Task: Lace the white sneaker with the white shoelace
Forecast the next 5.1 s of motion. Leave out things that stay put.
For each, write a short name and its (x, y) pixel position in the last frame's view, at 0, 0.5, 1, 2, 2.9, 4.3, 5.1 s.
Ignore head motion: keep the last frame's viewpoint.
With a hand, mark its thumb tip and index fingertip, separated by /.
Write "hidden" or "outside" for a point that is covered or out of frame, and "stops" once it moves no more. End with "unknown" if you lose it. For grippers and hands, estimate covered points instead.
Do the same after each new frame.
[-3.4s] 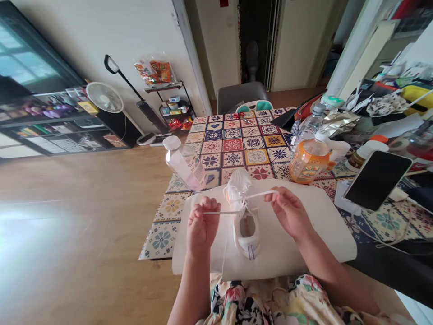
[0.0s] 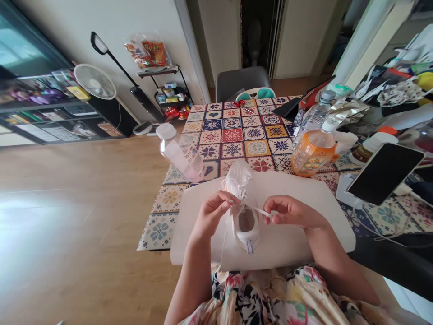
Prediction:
left hand: (230, 202)/(232, 205) (243, 206)/(243, 210) (247, 202)/(240, 201) (244, 200)/(242, 198) (236, 190)/(233, 182) (204, 200)/(210, 204) (254, 214)/(251, 216)
right hand: (272, 222)/(268, 220) (249, 197)/(246, 199) (245, 201)/(243, 202) (243, 205)/(243, 204) (252, 220)/(251, 220) (295, 182)/(290, 193) (257, 211)/(253, 217)

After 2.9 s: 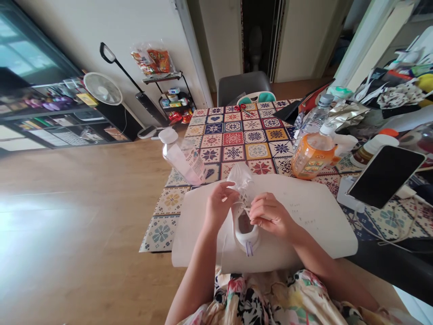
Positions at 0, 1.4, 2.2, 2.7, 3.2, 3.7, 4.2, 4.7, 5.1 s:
white shoelace: (244, 205) (246, 203) (250, 211) (246, 211) (245, 196) (244, 207) (244, 209) (246, 203) (245, 202)
left hand: (236, 192)/(233, 185) (204, 203)/(210, 206) (253, 216)/(250, 219) (248, 211)/(249, 214) (217, 194)/(214, 201) (203, 192)/(202, 202) (231, 216)/(233, 224) (239, 206)/(242, 210) (250, 206)/(245, 196)
right hand: (251, 222)/(250, 223) (293, 185)/(289, 195) (255, 214)/(252, 219) (253, 217)/(249, 218) (276, 193)/(274, 198) (301, 187)/(300, 201) (263, 212)/(261, 214) (255, 199)/(253, 201) (246, 205)/(247, 204)

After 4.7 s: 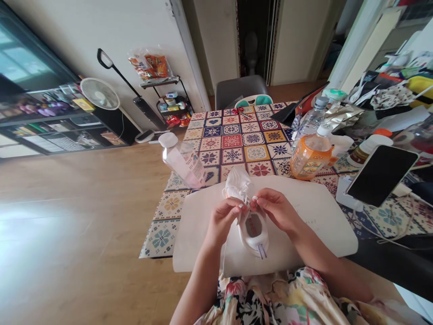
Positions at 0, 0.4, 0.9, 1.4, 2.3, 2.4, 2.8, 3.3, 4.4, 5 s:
white shoelace: (247, 205) (246, 204) (244, 204) (247, 206) (247, 208) (247, 209) (252, 221) (243, 208) (246, 210) (243, 213)
left hand: (240, 208)/(244, 212) (251, 207)/(246, 198) (245, 206)/(243, 206) (248, 202)/(246, 204) (236, 198)/(239, 196) (236, 202)/(236, 196) (248, 216)/(246, 213) (252, 213)/(248, 215) (188, 204)/(195, 211) (193, 238)/(201, 236)
right hand: (257, 200)/(254, 202) (248, 207)/(249, 206) (248, 207)/(245, 204) (247, 210)/(248, 207) (256, 220)/(254, 219) (256, 214)/(254, 212) (283, 278)/(287, 284) (254, 211)/(250, 215) (307, 181)/(303, 195) (264, 208)/(263, 208)

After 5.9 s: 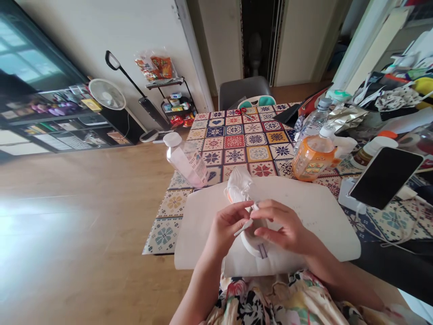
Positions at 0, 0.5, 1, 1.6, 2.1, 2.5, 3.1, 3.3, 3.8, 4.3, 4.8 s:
white shoelace: (250, 211) (253, 213) (248, 208) (249, 209) (249, 207) (248, 208) (247, 208) (248, 204) (248, 202) (247, 204) (247, 206)
left hand: (251, 222)/(253, 208) (260, 221)/(254, 215) (254, 216)/(260, 216) (252, 213)/(247, 214) (201, 202)/(189, 199) (231, 212)/(232, 208) (234, 218)/(237, 226) (243, 207)/(247, 213) (252, 206)/(248, 199) (249, 207)/(247, 207) (250, 204)/(248, 208)
right hand: (257, 233)/(249, 220) (261, 218)/(254, 217) (256, 213)/(251, 219) (251, 221)/(249, 221) (302, 184)/(308, 197) (267, 210)/(266, 212) (269, 210)/(268, 214) (256, 203)/(255, 204) (251, 210)/(249, 206) (251, 206)/(248, 202) (249, 211)/(249, 213)

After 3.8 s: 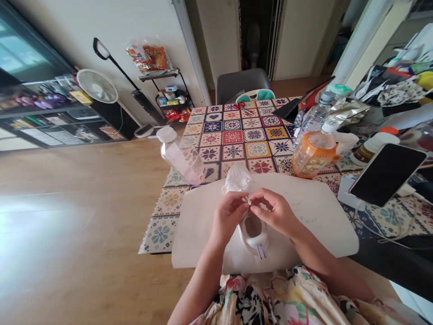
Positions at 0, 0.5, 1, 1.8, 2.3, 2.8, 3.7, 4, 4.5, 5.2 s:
white shoelace: (247, 200) (246, 202) (247, 204) (247, 204) (248, 204) (244, 204) (246, 209) (249, 206) (248, 208) (250, 213)
left hand: (251, 204)/(247, 197) (248, 206)/(246, 205) (249, 202)/(248, 206) (241, 194)/(240, 202) (241, 196)/(241, 202) (241, 212)/(237, 205) (253, 215)/(252, 215) (246, 214)/(245, 219) (186, 206)/(201, 217) (257, 219)/(252, 222)
right hand: (250, 208)/(248, 204) (250, 205)/(247, 200) (249, 209)/(248, 212) (257, 223)/(258, 231) (256, 225)/(258, 228) (249, 210)/(243, 212) (256, 208)/(250, 208) (258, 199)/(255, 202) (307, 176)/(299, 180) (258, 217)/(254, 223)

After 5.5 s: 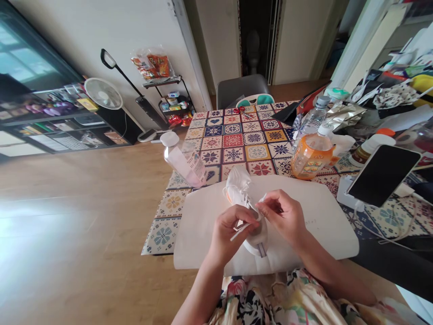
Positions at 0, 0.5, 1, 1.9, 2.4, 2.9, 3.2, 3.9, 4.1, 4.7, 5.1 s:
white shoelace: (252, 211) (249, 213) (247, 205) (246, 208) (247, 203) (247, 202) (247, 201) (246, 202) (248, 204) stops
left hand: (259, 224)/(255, 227) (249, 213)/(246, 215) (204, 193)/(200, 200) (233, 216)/(232, 222) (241, 206)/(243, 211) (253, 206)/(247, 202) (251, 207)/(248, 208) (249, 204)/(248, 203) (249, 204)/(248, 204) (244, 197)/(241, 190) (242, 194)/(240, 189)
right hand: (259, 206)/(264, 209) (254, 218)/(249, 217) (294, 181)/(295, 192) (270, 214)/(266, 218) (255, 199)/(254, 202) (251, 208)/(248, 206) (253, 198)/(250, 198) (250, 205)/(247, 208) (251, 208)/(248, 207) (257, 225)/(257, 231) (257, 225)/(258, 230)

